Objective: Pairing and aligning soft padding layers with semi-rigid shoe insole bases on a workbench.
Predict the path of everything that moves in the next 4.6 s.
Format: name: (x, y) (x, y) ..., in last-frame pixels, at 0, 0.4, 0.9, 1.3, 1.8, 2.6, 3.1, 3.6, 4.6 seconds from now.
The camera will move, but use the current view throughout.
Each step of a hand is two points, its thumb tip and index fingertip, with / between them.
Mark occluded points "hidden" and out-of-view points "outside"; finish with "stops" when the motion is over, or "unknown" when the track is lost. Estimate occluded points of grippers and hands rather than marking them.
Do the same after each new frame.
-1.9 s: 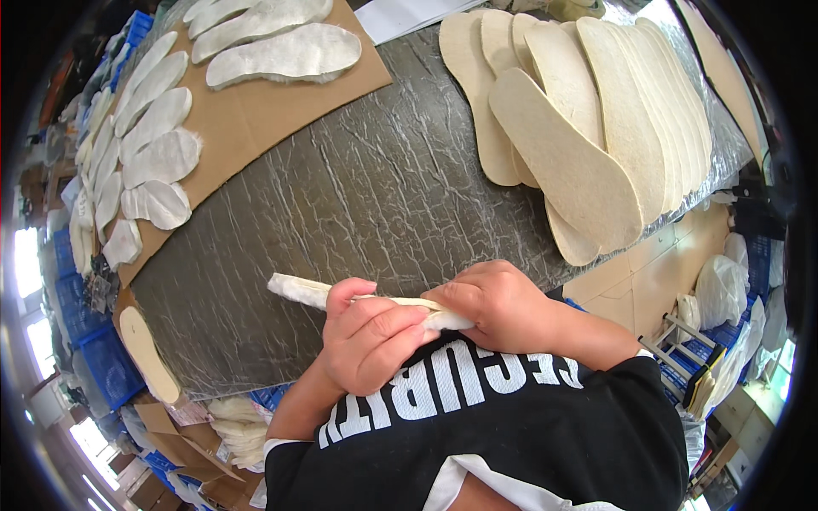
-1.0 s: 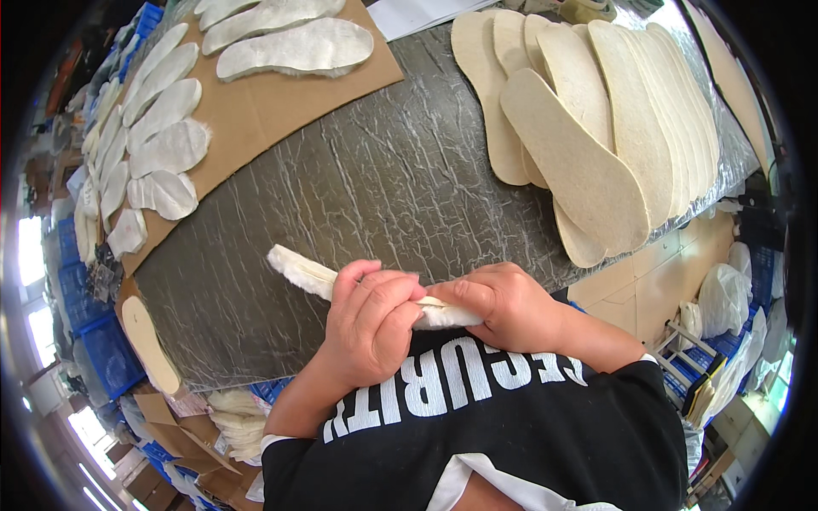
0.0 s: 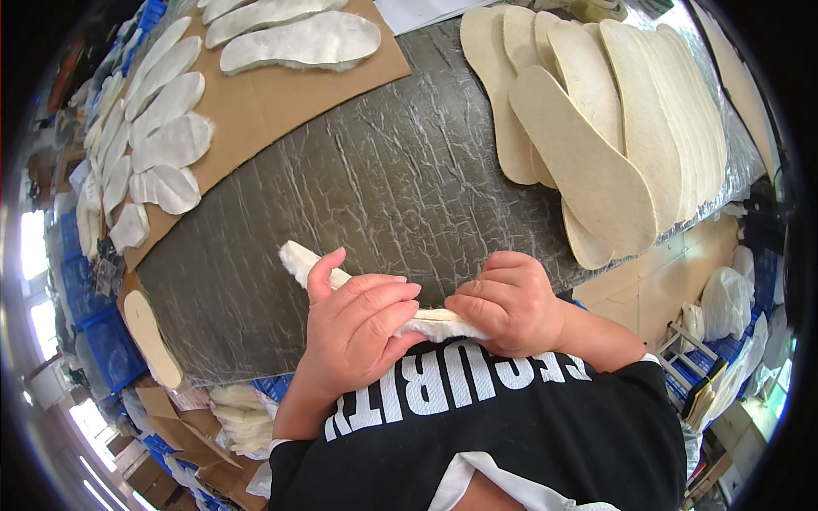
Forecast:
fleece-lined cream insole: (391, 313) (389, 306) (394, 303) (392, 305) (405, 312) (402, 310) (385, 221) (402, 226) (397, 227)
left hand: (433, 345)/(406, 313) (410, 334)/(397, 318) (396, 316)/(396, 309) (405, 312)/(402, 311) (410, 308)/(410, 309) (416, 315)/(408, 308) (426, 295)/(374, 230) (390, 246)/(392, 252) (393, 248)/(395, 257)
right hand: (467, 329)/(453, 304) (470, 327)/(456, 302) (469, 323)/(457, 299) (471, 321)/(454, 300) (455, 316)/(444, 299) (451, 318)/(444, 300) (415, 252)/(387, 259) (402, 247)/(383, 251) (410, 267)/(421, 269)

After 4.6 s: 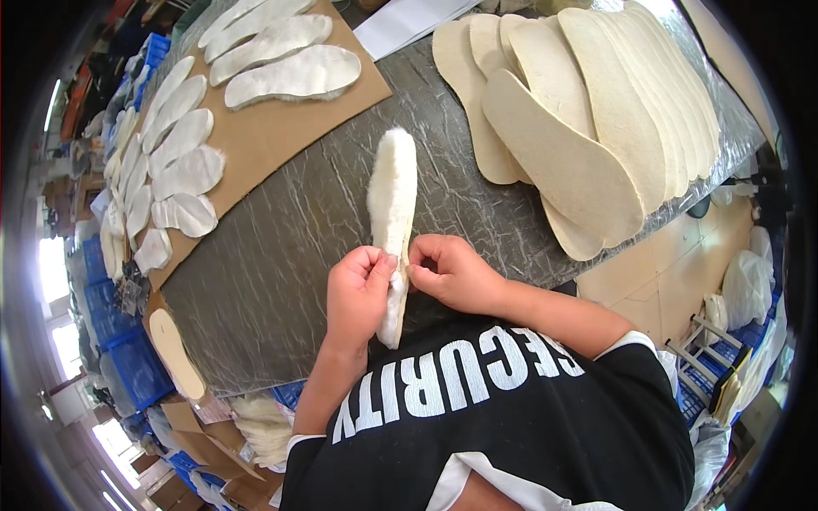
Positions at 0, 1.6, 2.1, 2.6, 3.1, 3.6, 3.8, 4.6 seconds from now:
left hand: (389, 256)/(393, 265) (400, 266)/(405, 281) (396, 261)/(405, 279) (408, 256)/(401, 279) (390, 251)/(396, 279) (415, 265)/(410, 266) (406, 268)/(402, 270) (404, 264)/(410, 279)
right hand: (407, 272)/(418, 275) (410, 272)/(425, 278) (406, 257)/(412, 276) (404, 260)/(401, 275) (405, 260)/(401, 280) (410, 240)/(406, 257) (413, 258)/(415, 261) (413, 282)/(422, 273)

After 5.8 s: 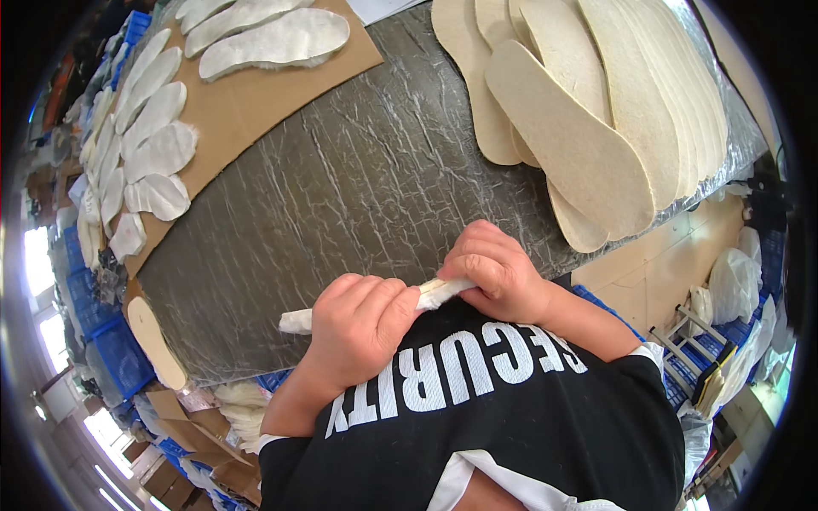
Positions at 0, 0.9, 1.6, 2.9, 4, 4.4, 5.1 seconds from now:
fleece-lined cream insole: (399, 300) (357, 186) (346, 203) (166, 336) stops
cream insole base marked 6: (570, 135) (570, 135) (570, 135) (565, 135) (376, 281) (354, 282) (250, 309)
white fleece padding layer: (275, 43) (275, 43) (275, 43) (275, 43) (275, 43) (289, 40) (409, 221)
left hand: (414, 314)/(414, 294) (353, 217)/(367, 224) (306, 276)/(290, 245) (428, 169)/(429, 164) (322, 305)/(318, 283) (344, 289)/(330, 254) (241, 353)/(260, 274)
right hand: (453, 293)/(443, 271) (387, 299)/(387, 261) (364, 261)/(348, 231) (584, 169)/(587, 159) (435, 239)/(430, 232) (369, 26)/(380, 25) (514, 239)/(515, 239)

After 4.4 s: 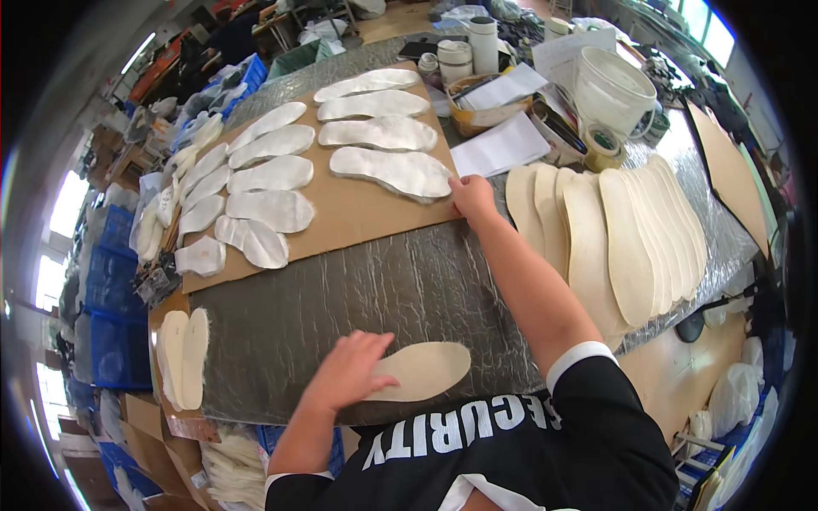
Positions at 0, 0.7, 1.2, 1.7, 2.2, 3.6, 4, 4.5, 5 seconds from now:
cream insole base marked 6: (403, 373) (322, 364) (377, 344) (429, 319) (444, 318) (440, 315) (442, 327) (448, 341) (449, 343)
white fleece padding layer: (392, 171) (455, 336) (431, 323) (468, 313) (468, 313) (468, 313) (454, 328) (435, 350) (417, 335)
left hand: (394, 376)/(390, 347) (302, 394)/(336, 342) (390, 397)/(360, 312) (428, 364)/(417, 305) (439, 362)/(436, 305) (434, 358)/(436, 303) (442, 377)/(447, 316) (416, 351)/(411, 346) (419, 345)/(415, 342)
right hand: (452, 180)/(458, 180) (529, 358)/(530, 358) (498, 320)/(491, 296) (512, 341)/(507, 318) (507, 341)/(493, 321) (502, 341)/(492, 317) (467, 360)/(463, 295) (494, 389)/(477, 324) (492, 390)/(482, 322)

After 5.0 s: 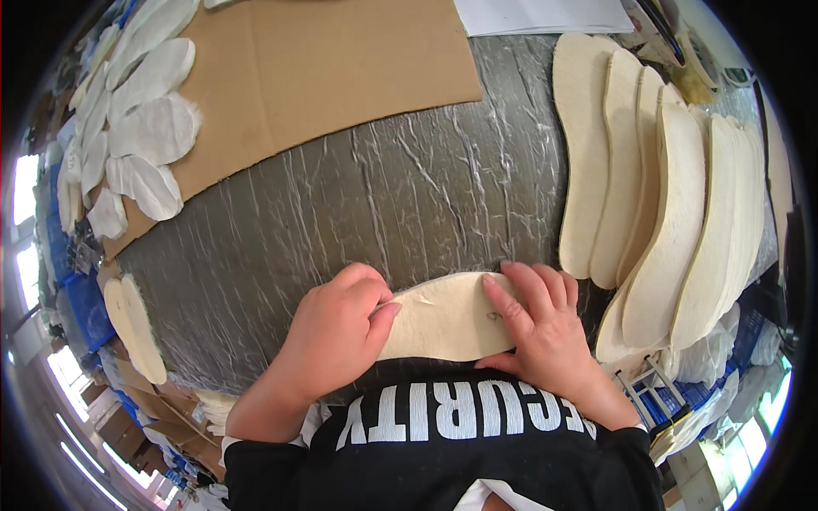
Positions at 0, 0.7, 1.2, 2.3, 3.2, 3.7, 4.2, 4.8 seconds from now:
cream insole base marked 6: (432, 322) (438, 293) (427, 299) (430, 290) (415, 313) (423, 317) (439, 285) (400, 322)
white fleece padding layer: (385, 273) (348, 240) (381, 217) (386, 229) (374, 238) (377, 239) (389, 242) (351, 245)
left hand: (387, 310)/(381, 304) (322, 276)/(324, 260) (330, 261)/(341, 262) (345, 283)/(358, 281) (325, 305)/(322, 309) (329, 294)/(323, 299) (358, 255)/(355, 258) (298, 283)/(299, 267)
right hand: (485, 370)/(486, 284) (383, 316)/(338, 264) (387, 294)/(342, 252) (403, 302)/(354, 242) (341, 260)/(347, 258) (351, 254)/(357, 255) (366, 199)/(366, 209) (378, 281)/(366, 286)

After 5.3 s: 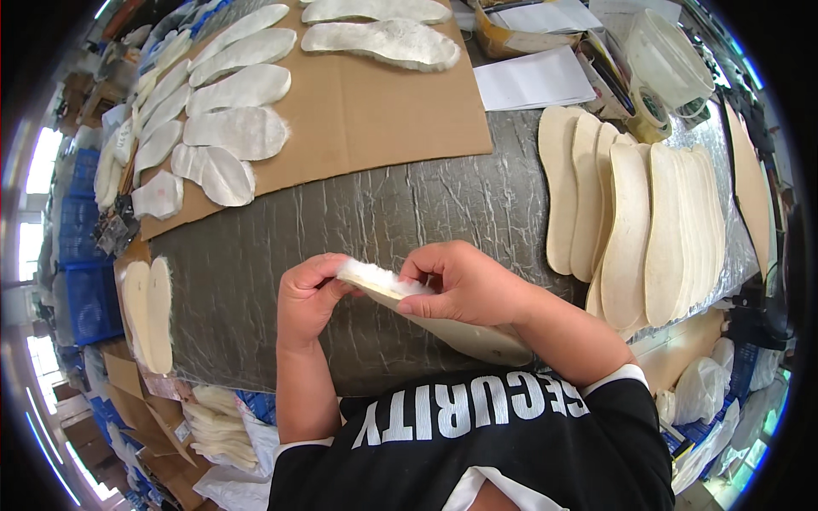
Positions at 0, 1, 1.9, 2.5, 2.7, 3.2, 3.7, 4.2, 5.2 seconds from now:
cream insole base marked 6: (435, 317) (463, 317) (415, 322) (366, 346) (271, 322) (143, 321) (139, 331) stops
white fleece padding layer: (387, 280) (439, 307) (396, 325) (394, 310) (299, 286) hidden hidden hidden hidden
plain cream insole base: (665, 234) (665, 234) (665, 234) (665, 234) (665, 234) (665, 234) (683, 229) (455, 332) (423, 338)
creased white fleece padding layer: (213, 172) (213, 172) (213, 172) (213, 172) (213, 172) (213, 172) (213, 172) (213, 172) (349, 266)
white padding layer with red mark: (159, 195) (159, 195) (159, 195) (159, 195) (159, 195) (159, 195) (159, 195) (159, 195) (234, 278)
white fleece padding layer: (235, 132) (235, 132) (235, 132) (235, 132) (235, 132) (235, 132) (235, 132) (235, 132) (266, 175)
left hand: (349, 283)/(352, 266) (406, 292)/(414, 256) (359, 307)/(350, 297) (346, 311)/(345, 302) (242, 327)/(240, 315) (165, 335)/(154, 317) (564, 297)/(586, 291) (288, 199)/(332, 185) (411, 290)/(409, 287)
right hand: (402, 311)/(407, 296) (380, 250)/(365, 257) (423, 314)/(429, 305) (438, 332)/(426, 258) (498, 284)/(489, 244) (578, 284)/(593, 268) (657, 300)/(664, 292) (530, 340)/(524, 338) (493, 357)/(489, 351)

